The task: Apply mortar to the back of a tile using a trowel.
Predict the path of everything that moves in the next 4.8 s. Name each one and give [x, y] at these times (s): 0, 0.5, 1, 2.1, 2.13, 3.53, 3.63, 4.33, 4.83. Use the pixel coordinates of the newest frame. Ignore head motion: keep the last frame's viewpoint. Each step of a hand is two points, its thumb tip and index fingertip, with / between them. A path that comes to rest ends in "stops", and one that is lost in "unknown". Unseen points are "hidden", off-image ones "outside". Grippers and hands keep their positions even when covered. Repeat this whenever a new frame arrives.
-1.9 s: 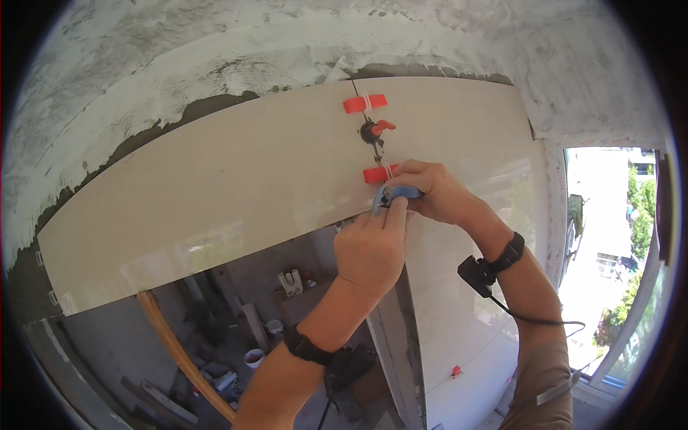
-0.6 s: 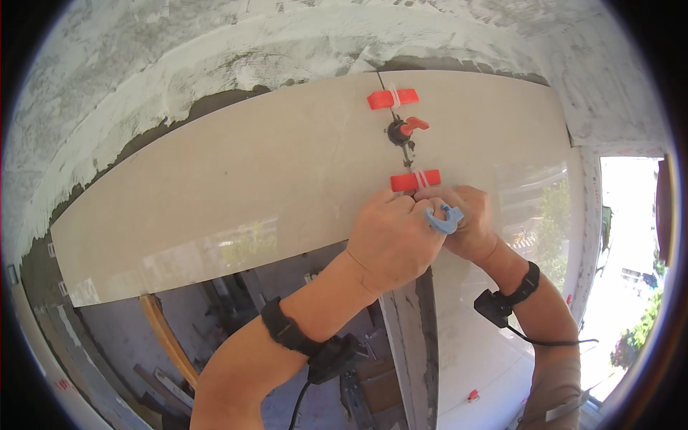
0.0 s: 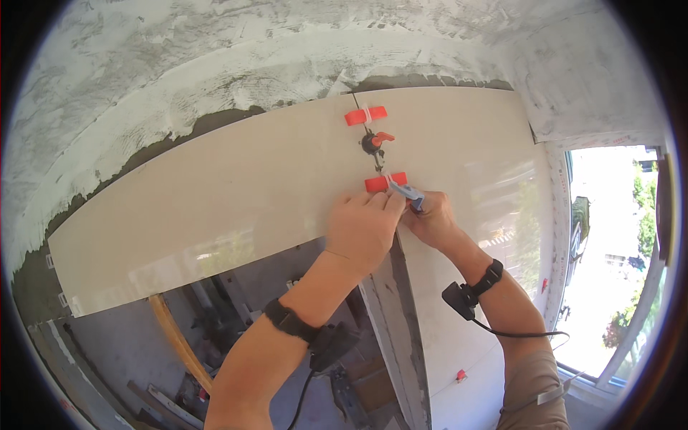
small blue hook wrench: [409, 193] [424, 195] [477, 165] [392, 70] [380, 73] [363, 345] [371, 344] [280, 358] [208, 317]
long wooden pole: [178, 344] [178, 344] [178, 344] [178, 344] [178, 344] [178, 344] [178, 344] [178, 344] [194, 392]
left hand: [391, 210]/[392, 203] [329, 235]/[331, 219] [320, 233]/[324, 216] [327, 232]/[323, 209] [333, 230]/[329, 208] [126, 299]/[116, 278] [126, 297]/[117, 275] [135, 297]/[125, 276] [144, 297]/[128, 273]
right hand: [396, 210]/[393, 195] [395, 210]/[399, 190] [446, 150]/[441, 146] [371, 86]/[370, 83] [376, 84]/[372, 80] [347, 333]/[339, 320] [354, 336]/[349, 324] [256, 352]/[252, 346] [181, 313]/[183, 312]

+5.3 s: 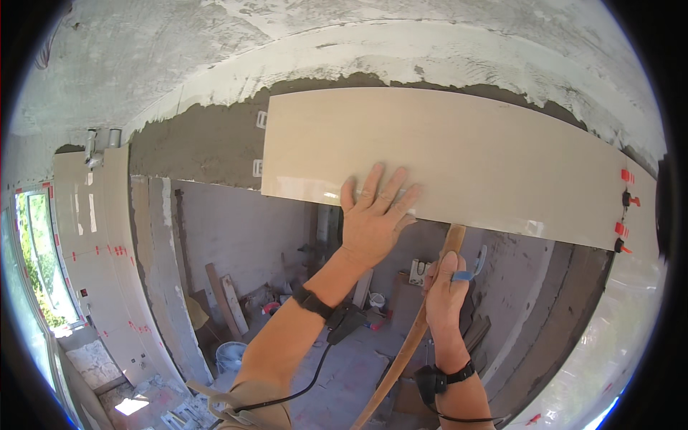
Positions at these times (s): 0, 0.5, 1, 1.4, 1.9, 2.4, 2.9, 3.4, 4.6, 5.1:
small blue hook wrench: [471, 270] [472, 274] [442, 266] [428, 262] [415, 257] [425, 266] [450, 297] [461, 302] [475, 321] [474, 340]
long wooden pole: [416, 331] [417, 334] [412, 329] [411, 313] [397, 305] [401, 310] [409, 329] [415, 333] [414, 358] [404, 375]
left hand: [410, 217]/[416, 185] [410, 217]/[418, 185] [400, 210]/[402, 182] [389, 205]/[393, 178] [380, 205]/[387, 177] [383, 209]/[392, 181] [393, 218]/[394, 191] [384, 205]/[379, 178] [301, 384]/[298, 371] unknown
right hand: [452, 251]/[438, 257] [453, 252]/[438, 258] [432, 253]/[427, 259] [428, 254]/[429, 251] [415, 252]/[419, 244] [425, 260]/[420, 256] [434, 283]/[426, 279] [441, 285]/[429, 283] [450, 301]/[434, 295] [445, 326]/[429, 318]

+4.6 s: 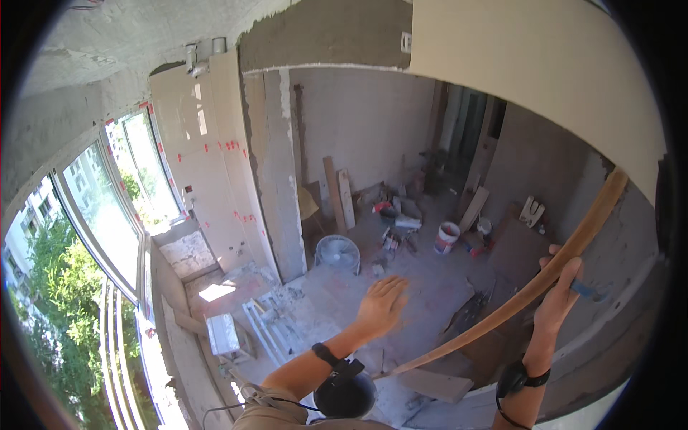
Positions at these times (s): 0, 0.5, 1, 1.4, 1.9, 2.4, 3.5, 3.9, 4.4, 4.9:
small blue hook wrench: [587, 290] [576, 312] [562, 329] [545, 340] [552, 374] [555, 405] [371, 412] [350, 338] [332, 338] [317, 349]
long wooden pole: [516, 304] [499, 321] [495, 320] [480, 344] [462, 380] [465, 386] [411, 357] stops
left hand: [397, 297]/[399, 281] [246, 417]/[251, 421] [255, 412]/[255, 413] [254, 391]/[255, 394] [271, 311]/[274, 317] [257, 327]/[259, 331] [257, 288]/[253, 294] [224, 277]/[223, 282] [229, 288]/[228, 294] [234, 281]/[233, 287]
right hand: [577, 255]/[561, 240] [560, 281]/[546, 265] [547, 304]/[537, 289] [531, 316]/[524, 303] [558, 357]/[553, 346] [550, 374]/[551, 364] [369, 402]/[358, 404] [350, 336]/[336, 342] [328, 338]/[320, 343] [313, 349]/[306, 355]

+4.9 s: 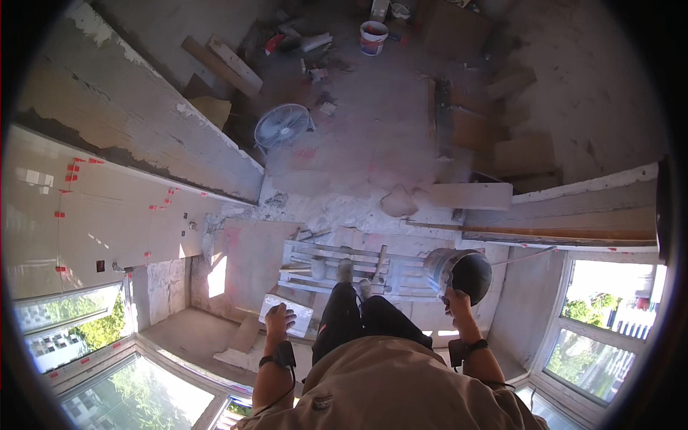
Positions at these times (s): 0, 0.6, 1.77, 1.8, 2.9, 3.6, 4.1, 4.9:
small blue hook wrench: [448, 282] [423, 272] [403, 308] [400, 309] [395, 310] [408, 274] [405, 275] [427, 391]
left hand: [284, 301]/[286, 304] [281, 345]/[283, 347] [247, 334]/[249, 337] [244, 336]/[247, 338] [231, 331]/[233, 333] [249, 324]/[248, 325] [256, 340]/[254, 340] [298, 241]/[294, 233]
right hand: [448, 286]/[445, 296] [423, 277]/[424, 285] [400, 312]/[399, 315] [398, 313]/[397, 316] [394, 313]/[392, 318] [406, 277]/[410, 277] [402, 279]/[409, 277] [422, 389]/[421, 390]

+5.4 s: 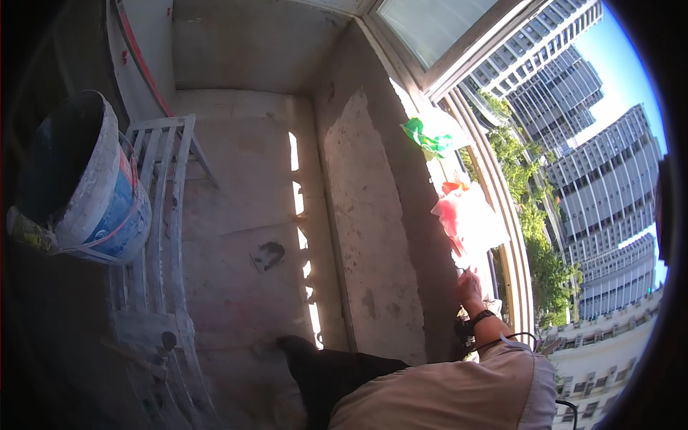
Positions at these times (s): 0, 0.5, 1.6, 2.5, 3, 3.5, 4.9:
claw hammer with wooden handle: [138, 360] [138, 360] [175, 352] [241, 329] [254, 342] hidden hidden
left hand: outside outside outside outside outside [348, 418]/[356, 411] [366, 418]/[370, 416]
right hand: [458, 273]/[460, 270] [474, 259]/[475, 249] [201, 317]/[189, 310] [281, 310]/[273, 303] [274, 302]/[274, 300] [265, 420]/[260, 414] outside

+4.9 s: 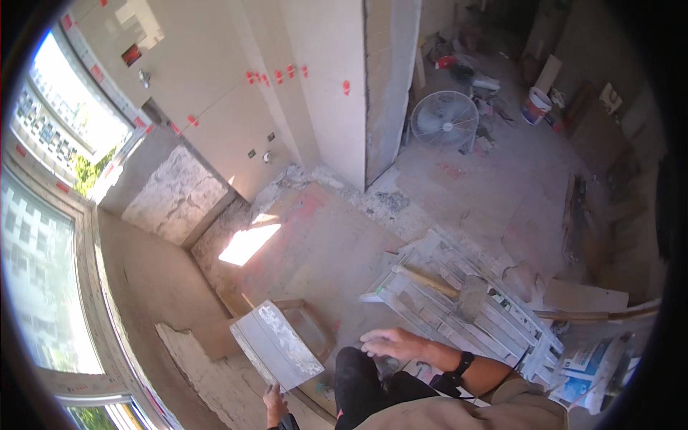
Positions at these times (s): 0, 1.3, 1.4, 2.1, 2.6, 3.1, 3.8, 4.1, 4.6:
left hand: [287, 386]/[277, 381] [434, 150]/[430, 155] [440, 146]/[437, 150] [541, 185]/[536, 189] [585, 225]/[580, 227] [614, 297]/[612, 295] [622, 299]/[618, 296] [616, 293]/[613, 291] [604, 274]/[603, 277]
right hand: [370, 344]/[362, 339] [490, 259]/[488, 260] [492, 266]/[489, 268] [495, 262]/[488, 262] [544, 298]/[538, 297] [495, 220]/[492, 224] [562, 230]/[557, 226] [556, 205]/[550, 201] [543, 200]/[537, 199]

